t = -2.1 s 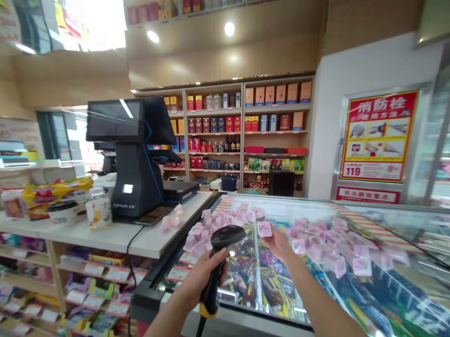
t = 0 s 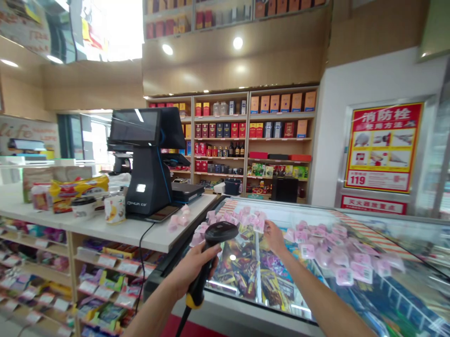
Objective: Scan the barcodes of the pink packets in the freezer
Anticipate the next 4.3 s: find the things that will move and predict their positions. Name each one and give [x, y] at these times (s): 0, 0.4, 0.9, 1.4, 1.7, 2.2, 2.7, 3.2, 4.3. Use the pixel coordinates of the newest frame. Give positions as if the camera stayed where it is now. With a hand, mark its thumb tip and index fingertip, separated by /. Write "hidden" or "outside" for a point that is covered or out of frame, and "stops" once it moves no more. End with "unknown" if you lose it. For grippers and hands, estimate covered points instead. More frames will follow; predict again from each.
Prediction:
black and yellow barcode scanner: [212, 252] [225, 248] [208, 233] [196, 243] [212, 245] [218, 239] [201, 238] [201, 238] [235, 245]
small pink packet: [259, 225] [268, 227] hidden hidden hidden hidden hidden hidden hidden
small pink packet: hidden hidden hidden [234, 226] [250, 223] [265, 231] hidden hidden hidden
small pink packet: hidden hidden hidden hidden hidden hidden hidden [239, 221] [267, 229]
left hand: [220, 245]/[218, 255] [232, 246]/[229, 254] [217, 225]/[215, 237] [205, 235]/[204, 245] [220, 240]/[217, 249] [227, 234]/[224, 244] [211, 231]/[207, 242] [209, 231]/[206, 242] [243, 242]/[239, 254]
right hand: [265, 232]/[261, 223] [274, 232]/[271, 224] [279, 226]/[272, 219] [234, 231]/[234, 226] [253, 229]/[251, 220] [270, 235]/[270, 230] [280, 225]/[275, 219] [236, 224]/[237, 227] [275, 231]/[272, 232]

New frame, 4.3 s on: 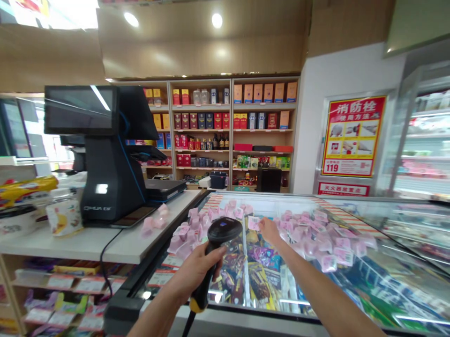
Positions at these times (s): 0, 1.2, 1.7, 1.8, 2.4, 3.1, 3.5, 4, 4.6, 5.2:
black and yellow barcode scanner: [217, 251] [176, 230] [176, 238] [173, 242] [198, 247] [232, 241] [236, 241] [238, 243] [211, 244] [196, 251]
small pink packet: hidden hidden hidden hidden [243, 219] [261, 223] [262, 224] [265, 220] [264, 227] hidden
left hand: [226, 247]/[222, 261] [182, 232]/[181, 245] [182, 238]/[179, 253] [180, 242]/[178, 257] [205, 249]/[202, 260] [245, 235]/[239, 247] [249, 236]/[242, 248] [249, 237]/[244, 249] [221, 234]/[219, 246] [207, 241]/[204, 250]
right hand: [261, 224]/[259, 226] [236, 200]/[240, 196] [222, 213]/[223, 216] [223, 215]/[222, 218] [247, 224]/[244, 213] [264, 229]/[263, 221] [265, 229]/[264, 224] [266, 224]/[268, 218] [268, 231]/[265, 222] [247, 244]/[239, 231]

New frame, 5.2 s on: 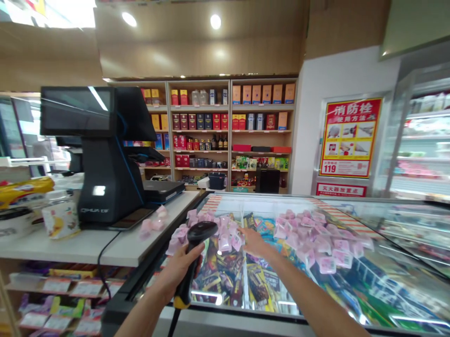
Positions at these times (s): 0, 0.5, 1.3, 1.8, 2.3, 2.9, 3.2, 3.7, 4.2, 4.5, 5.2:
black and yellow barcode scanner: [195, 253] [209, 254] [210, 240] [187, 245] [199, 250] [227, 252] [214, 247] [176, 252] [188, 245] [216, 249] [197, 249]
small pink packet: [238, 232] [257, 220] [263, 227] hidden hidden hidden hidden hidden hidden hidden hidden
small pink packet: hidden hidden hidden hidden [250, 220] [258, 222] [261, 223] hidden hidden hidden hidden
small pink packet: hidden hidden hidden hidden hidden hidden hidden hidden [235, 237] [253, 220] [262, 230]
left hand: [206, 243]/[203, 252] [219, 244]/[216, 258] [220, 233]/[217, 247] [196, 236]/[194, 248] [211, 242]/[207, 256] [237, 245]/[233, 263] [225, 240]/[222, 255] [188, 245]/[188, 254] [198, 236]/[195, 248] [226, 241]/[220, 253] [207, 239]/[205, 249]
right hand: [246, 245]/[238, 232] [264, 227]/[262, 219] [272, 231]/[269, 225] [256, 226]/[252, 216] [255, 217]/[251, 218] [263, 219]/[261, 222] [263, 227]/[261, 219] [248, 229]/[248, 223] [237, 232]/[236, 231] [258, 218]/[258, 218] [264, 229]/[261, 224]

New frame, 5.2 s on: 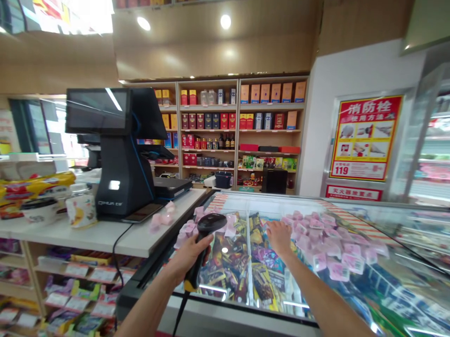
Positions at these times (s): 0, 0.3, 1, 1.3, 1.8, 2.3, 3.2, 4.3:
black and yellow barcode scanner: [204, 243] [190, 245] [198, 249] [210, 245] [204, 242] [186, 243] [196, 245] [180, 247]
small pink packet: [267, 229] [280, 226] hidden hidden hidden hidden hidden hidden
small pink packet: hidden hidden [246, 222] [256, 220] [272, 228] [273, 229] hidden hidden
small pink packet: hidden hidden hidden hidden hidden hidden [245, 217] [263, 224]
left hand: [213, 234]/[212, 244] [200, 236]/[198, 248] [208, 242]/[205, 252] [222, 239]/[216, 252] [214, 235]/[211, 247] [196, 236]/[194, 247] [205, 239]/[203, 249] [190, 240]/[187, 255]
right hand: [270, 229]/[266, 223] [280, 228]/[277, 223] [247, 229]/[245, 221] [258, 227]/[256, 218] [276, 233]/[276, 225] [284, 232]/[277, 220] [248, 224]/[246, 214] [266, 229]/[261, 221]

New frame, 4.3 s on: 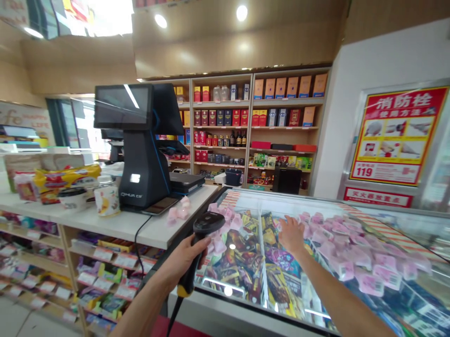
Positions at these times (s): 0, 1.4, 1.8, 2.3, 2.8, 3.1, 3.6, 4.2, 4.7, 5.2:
black and yellow barcode scanner: [200, 243] [227, 247] [217, 244] [213, 238] [266, 238] [295, 238] [296, 254] [311, 248] [355, 239] [347, 241]
small pink packet: hidden [272, 225] [293, 231] hidden hidden hidden hidden hidden hidden hidden
small pink packet: hidden hidden hidden hidden hidden [214, 230] [244, 222] [248, 224] [262, 226] [276, 228]
left hand: [210, 237]/[206, 251] [239, 246]/[234, 257] [228, 237]/[225, 249] [224, 231]/[221, 242] [268, 247]/[265, 227] [224, 243]/[227, 237] [240, 222]/[243, 223] [245, 224]/[245, 218] unknown
right hand: [283, 231]/[277, 221] [275, 232]/[273, 223] [295, 237]/[294, 222] [284, 233]/[282, 231] [268, 232]/[259, 230] [292, 226]/[286, 228] [292, 237]/[284, 245] [308, 232]/[300, 237] [352, 228]/[346, 230] [342, 229]/[334, 231]

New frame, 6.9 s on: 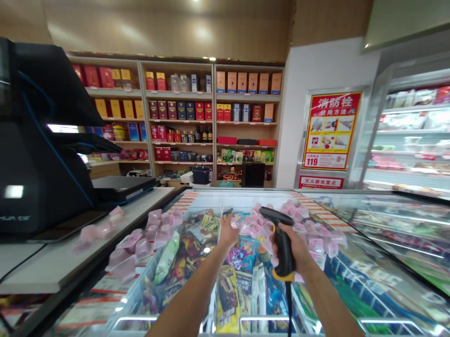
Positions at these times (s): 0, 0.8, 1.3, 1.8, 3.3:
black and yellow barcode scanner: [281, 240] [242, 271] [234, 271] [271, 249] [234, 261]
small pink packet: hidden [168, 231] [187, 226] hidden hidden
left hand: [233, 230]/[230, 215] [169, 235]/[171, 234] [183, 220]/[189, 224] unknown
right hand: [279, 225]/[272, 228] [237, 249]/[231, 259] [229, 250]/[224, 264] [267, 232]/[264, 240] [230, 241]/[227, 249]

